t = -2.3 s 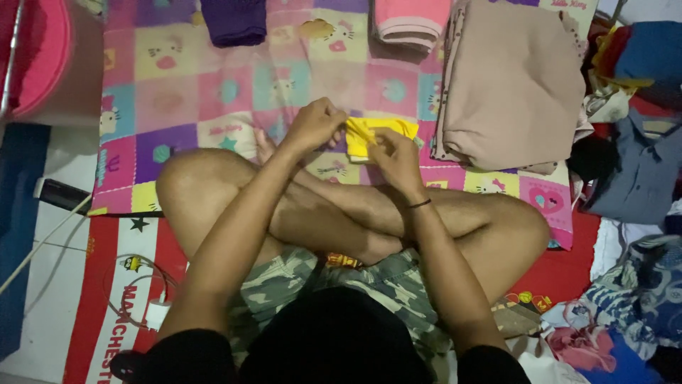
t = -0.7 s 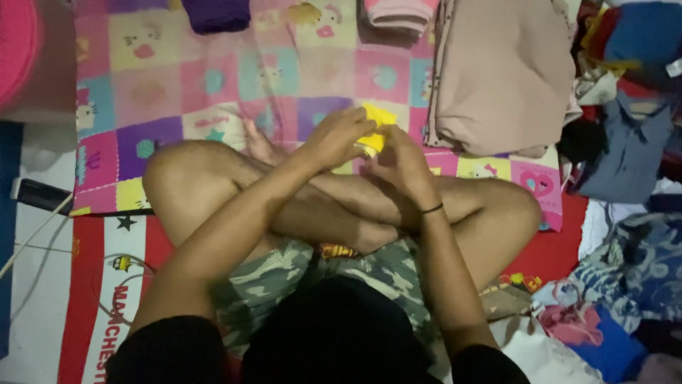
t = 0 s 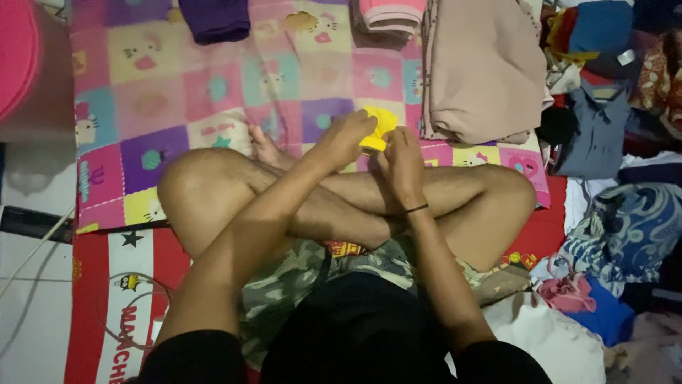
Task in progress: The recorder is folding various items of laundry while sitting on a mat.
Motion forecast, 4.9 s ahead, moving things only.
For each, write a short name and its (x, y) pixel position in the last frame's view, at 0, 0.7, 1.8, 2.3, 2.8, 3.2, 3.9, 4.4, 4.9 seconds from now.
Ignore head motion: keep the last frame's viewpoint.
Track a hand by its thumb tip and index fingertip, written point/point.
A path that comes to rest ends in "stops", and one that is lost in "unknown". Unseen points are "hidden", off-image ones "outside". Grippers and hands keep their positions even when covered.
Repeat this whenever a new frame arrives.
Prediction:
small yellow garment: (377, 127) (375, 127) (437, 142) (611, 99) (621, 54) (619, 56) (616, 63) (634, 54) (628, 58)
left hand: (361, 143)/(372, 127) (369, 152)/(365, 139) (433, 131)/(428, 127) (587, 92)/(586, 78) (599, 56)/(586, 55) (615, 58)/(589, 58) (607, 69)/(587, 61) (610, 62)/(630, 38) (607, 76)/(624, 44)
right hand: (382, 150)/(389, 135) (373, 147)/(384, 144) (455, 149)/(473, 136) (642, 110)/(643, 100) (641, 54)/(654, 46) (630, 61)/(638, 54) (625, 67)/(631, 63) (660, 64)/(657, 54) (651, 65)/(662, 47)

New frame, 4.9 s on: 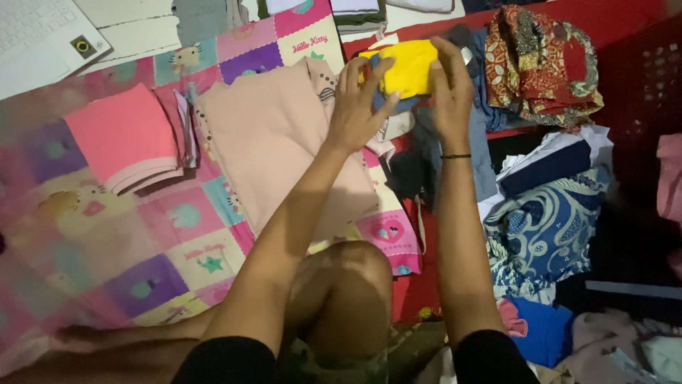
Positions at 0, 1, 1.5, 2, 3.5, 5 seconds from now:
small yellow garment: (407, 68) (408, 98) (419, 68) (400, 65) (409, 64) (409, 73)
left hand: (397, 96)/(390, 59) (344, 221)/(324, 179) (339, 217)/(327, 183) (374, 134)/(365, 100) (375, 131)/(368, 99) (308, 291)/(307, 276)
right hand: (435, 65)/(436, 40) (402, 127)/(407, 102) (381, 99)/(402, 60) (385, 104)/(400, 61) (392, 105)/(421, 49) (384, 214)/(409, 194)

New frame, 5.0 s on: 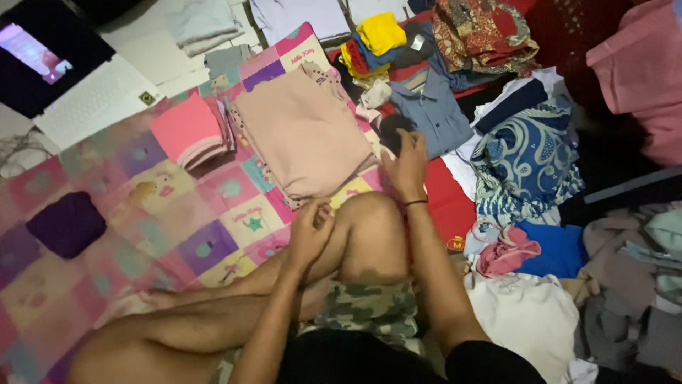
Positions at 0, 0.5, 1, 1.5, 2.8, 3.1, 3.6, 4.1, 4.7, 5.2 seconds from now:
pink underwear with white trim: (507, 252) (507, 252) (549, 271) (448, 258) (238, 229) (239, 225) (227, 226) (237, 234) (210, 208) (210, 229)
left hand: (330, 212)/(329, 200) (329, 215)/(328, 205) (449, 282)/(452, 268) (430, 262)/(434, 260) (225, 255)/(222, 245) (242, 273)/(241, 257) (239, 257)/(231, 247) (204, 286)/(203, 267) (182, 228)/(161, 216) (182, 237)/(169, 226)
right hand: (384, 151)/(400, 128) (350, 202)/(349, 188) (491, 270)/(505, 260) (493, 287)/(495, 273) (269, 245)/(273, 228) (264, 256)/(246, 230) (265, 235)/(270, 227) (279, 216)/(277, 205) (286, 193)/(288, 186) (251, 247)/(248, 236)

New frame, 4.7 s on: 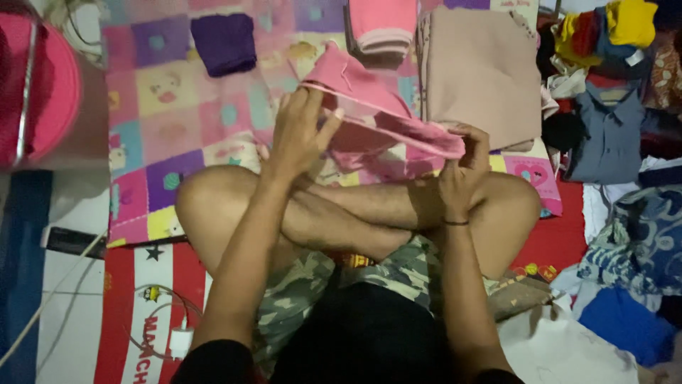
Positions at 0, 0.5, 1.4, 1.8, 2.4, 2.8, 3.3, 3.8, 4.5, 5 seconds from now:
pink underwear with white trim: (373, 112) (352, 131) (388, 127) (381, 144) (372, 143) (369, 147) (371, 136) (359, 124) (363, 148) (365, 153)
left hand: (343, 116)/(328, 94) (325, 125)/(319, 108) (341, 130)/(348, 109) (354, 183)/(369, 169) (326, 150)/(333, 122) (321, 151)/(333, 114) (332, 134)/(329, 135) (311, 110)/(322, 106) (330, 153)/(328, 141) (331, 165)/(330, 156)
right hand: (450, 137)/(455, 131) (380, 169)/(378, 157) (420, 127)/(474, 117) (383, 135)/(413, 109) (379, 157)/(386, 146) (370, 155)/(375, 141) (426, 123)/(440, 113) (384, 163)/(385, 161) (373, 189)/(385, 188) (375, 131)/(378, 123)

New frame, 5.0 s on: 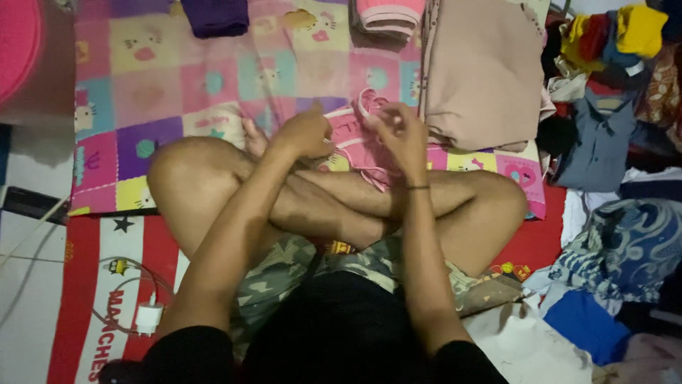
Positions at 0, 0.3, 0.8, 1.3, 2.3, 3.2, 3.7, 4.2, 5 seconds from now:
pink underwear with white trim: (364, 139) (359, 133) (349, 102) (342, 114) (342, 113) (342, 114) (342, 114) (344, 115) (372, 115)
left hand: (326, 147)/(325, 138) (313, 119)/(311, 116) (259, 90)/(262, 91) (281, 109)/(284, 109) (281, 116)/(286, 118) (287, 116)/(289, 120) (289, 114)/(289, 116) (288, 109)/(289, 111) (267, 83)/(271, 69)
right hand: (378, 118)/(382, 110) (387, 86)/(393, 91) (444, 150)/(448, 147) (384, 171)/(398, 162) (394, 165)/(389, 156) (381, 166)/(389, 160) (382, 164)/(391, 161) (384, 162)/(395, 160) (467, 139)/(470, 145)

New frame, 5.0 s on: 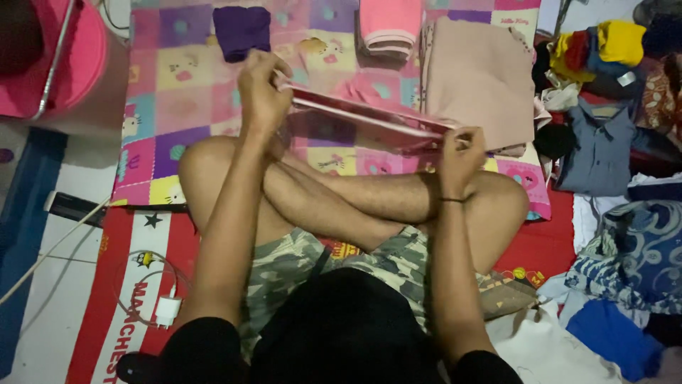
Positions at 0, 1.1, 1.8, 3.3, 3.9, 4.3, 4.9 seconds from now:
pink underwear with white trim: (369, 110) (371, 163) (342, 106) (330, 94) (330, 98) (331, 105) (333, 111)
left hand: (281, 86)/(284, 73) (263, 132)/(269, 131) (281, 42)/(266, 24) (323, 164)/(324, 140) (317, 125)/(321, 118) (314, 99)/(300, 97) (320, 96)/(318, 100)
right hand: (454, 129)/(458, 134) (486, 164)/(485, 154) (430, 75)/(436, 57) (350, 153)/(349, 147) (346, 130)/(342, 123) (346, 97)/(348, 89) (347, 98)/(353, 89)

